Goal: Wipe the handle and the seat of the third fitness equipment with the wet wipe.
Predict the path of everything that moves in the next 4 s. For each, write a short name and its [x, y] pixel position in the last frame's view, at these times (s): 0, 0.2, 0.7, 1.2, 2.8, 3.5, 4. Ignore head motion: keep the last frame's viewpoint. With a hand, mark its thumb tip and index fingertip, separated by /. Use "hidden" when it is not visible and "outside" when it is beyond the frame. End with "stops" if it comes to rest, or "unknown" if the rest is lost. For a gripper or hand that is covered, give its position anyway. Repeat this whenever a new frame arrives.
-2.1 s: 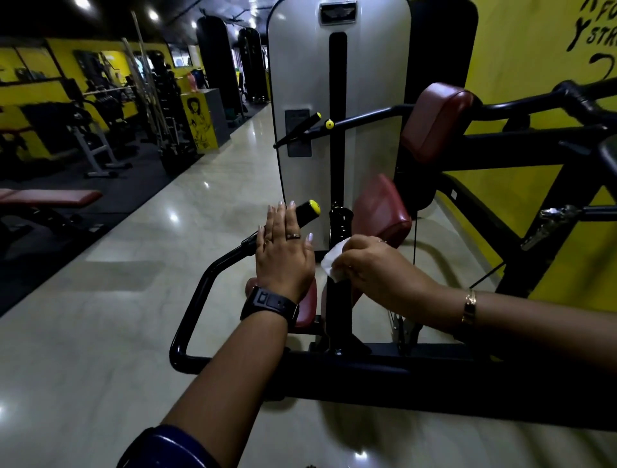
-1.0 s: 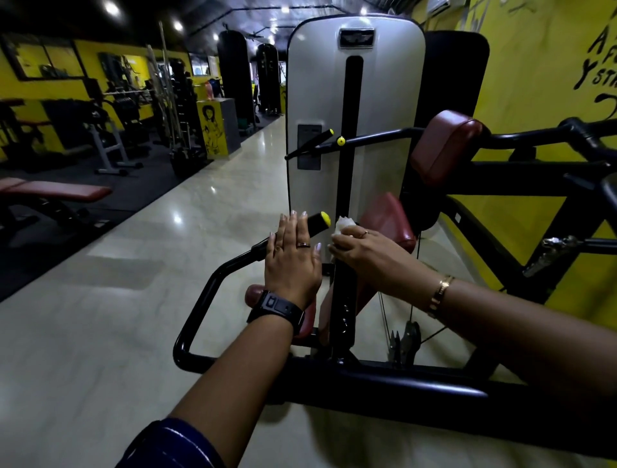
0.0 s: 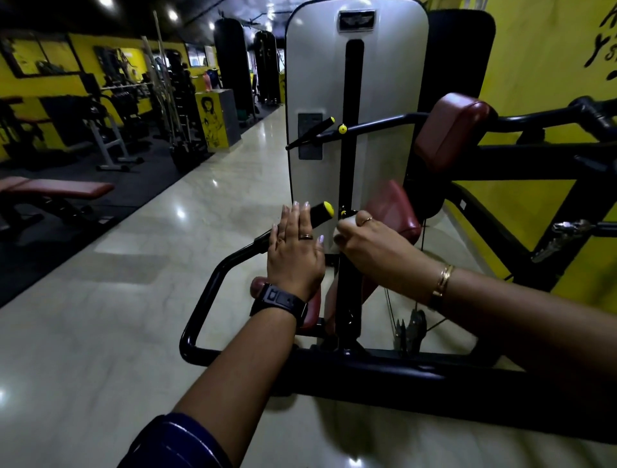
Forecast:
white wet wipe: [347, 222] [346, 241] [341, 274] [343, 239] hidden [334, 291] [350, 260]
right hand: [342, 248]/[353, 255] [342, 257]/[337, 246] [322, 296]/[330, 307] [347, 247]/[339, 245] [330, 299]/[322, 291] [337, 292]/[326, 286] [349, 250]/[342, 256]

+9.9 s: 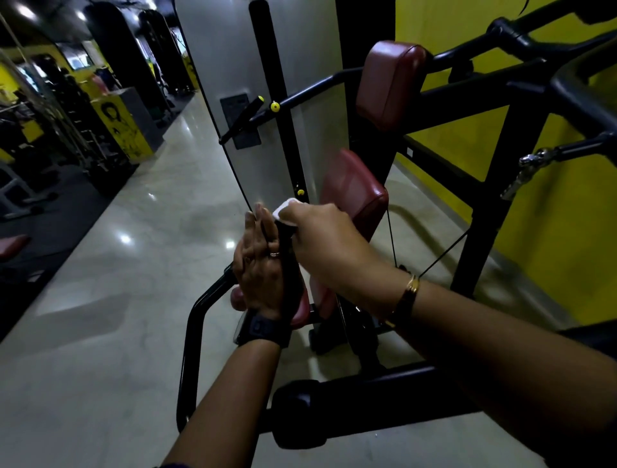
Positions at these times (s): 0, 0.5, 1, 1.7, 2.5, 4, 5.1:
white wet wipe: [285, 209] [295, 204] [283, 207] [267, 225] [293, 206] stops
right hand: [295, 219]/[280, 216] [306, 210]/[301, 214] [284, 230]/[267, 221] [258, 269]/[242, 231] [289, 241]/[269, 203] [289, 251]/[282, 222] [262, 235]/[287, 235]

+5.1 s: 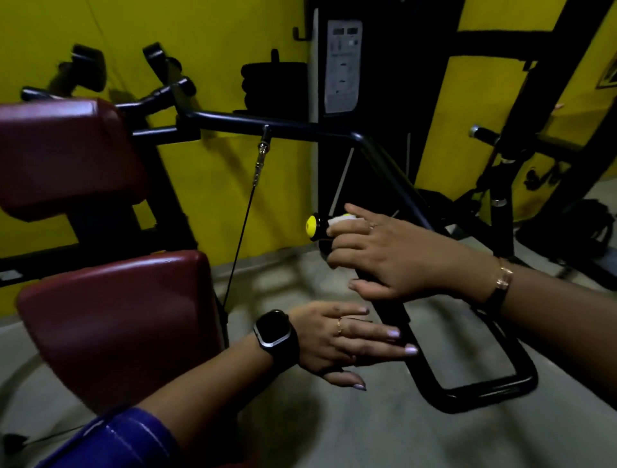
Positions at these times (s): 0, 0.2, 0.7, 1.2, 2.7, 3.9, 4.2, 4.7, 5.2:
white wet wipe: [341, 221] [331, 226] [309, 181] [315, 209] [312, 225] [358, 233] [352, 255] [355, 260] [351, 244]
left hand: [370, 369]/[407, 339] [309, 277]/[295, 224] [281, 205]/[338, 208] [274, 174]/[339, 213] [285, 185]/[344, 222] [317, 226]/[317, 188] [322, 233]/[323, 187] [324, 238]/[322, 185] [320, 237]/[334, 193]
right hand: [346, 280]/[337, 263] [343, 265]/[316, 236] [317, 190]/[319, 152] [311, 240]/[310, 219] [310, 251]/[315, 249] [353, 240]/[366, 222] [347, 260]/[360, 237] [351, 253]/[350, 235] [367, 236]/[355, 225]

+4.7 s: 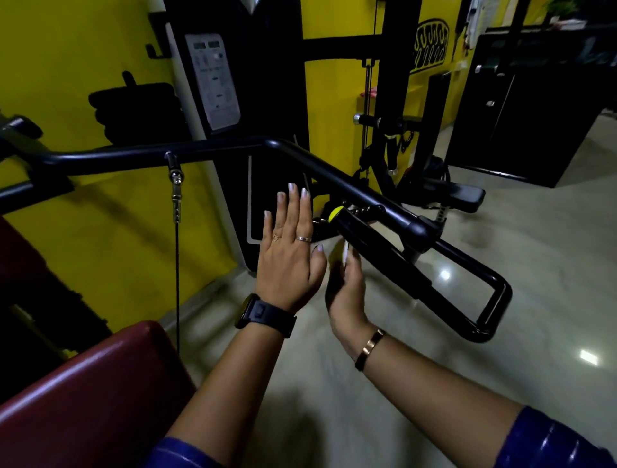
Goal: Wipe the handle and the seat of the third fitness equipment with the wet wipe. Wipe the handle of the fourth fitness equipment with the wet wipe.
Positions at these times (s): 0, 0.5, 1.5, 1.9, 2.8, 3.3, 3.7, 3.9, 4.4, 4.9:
white wet wipe: [345, 253] [337, 239] [321, 209] [293, 217] [265, 202] [230, 229] [215, 281] [239, 346] outside hidden
left hand: [316, 242]/[298, 189] [311, 242]/[308, 195] [314, 236]/[304, 193] [260, 203]/[278, 191] [245, 198]/[247, 196] [203, 229]/[205, 224] [182, 287]/[187, 279] [198, 366]/[200, 353] unknown
right hand: [340, 248]/[329, 232] [346, 227]/[332, 221] [299, 246]/[316, 212] [292, 238]/[281, 212] [276, 203]/[281, 184] [243, 228]/[241, 212] [242, 259]/[237, 242] [261, 313]/[256, 288] outside unknown

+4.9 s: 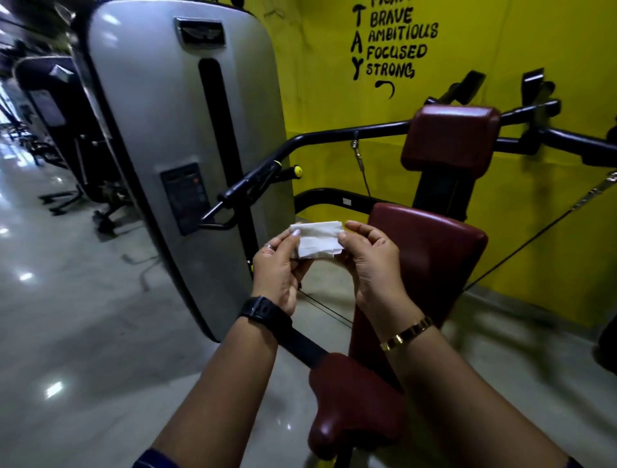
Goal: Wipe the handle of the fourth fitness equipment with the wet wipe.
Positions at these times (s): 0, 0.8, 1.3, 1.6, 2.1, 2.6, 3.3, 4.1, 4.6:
white wet wipe: [317, 239] [177, 220] [203, 187] [223, 172] [232, 168] [238, 179] [236, 183] [260, 170] [263, 173]
left hand: [300, 236]/[302, 230] [165, 223]/[163, 208] [194, 193]/[193, 180] [214, 176]/[214, 164] [224, 169]/[229, 162] [240, 186]/[245, 165] [248, 186]/[250, 166] [249, 190]/[255, 167] [249, 187]/[255, 167]
right hand: [337, 237]/[344, 225] [195, 218]/[196, 209] [217, 186]/[217, 179] [228, 169]/[236, 163] [232, 168]/[240, 159] [241, 177]/[241, 174] [234, 180]/[241, 181] [256, 186]/[258, 167] [258, 193]/[262, 168]

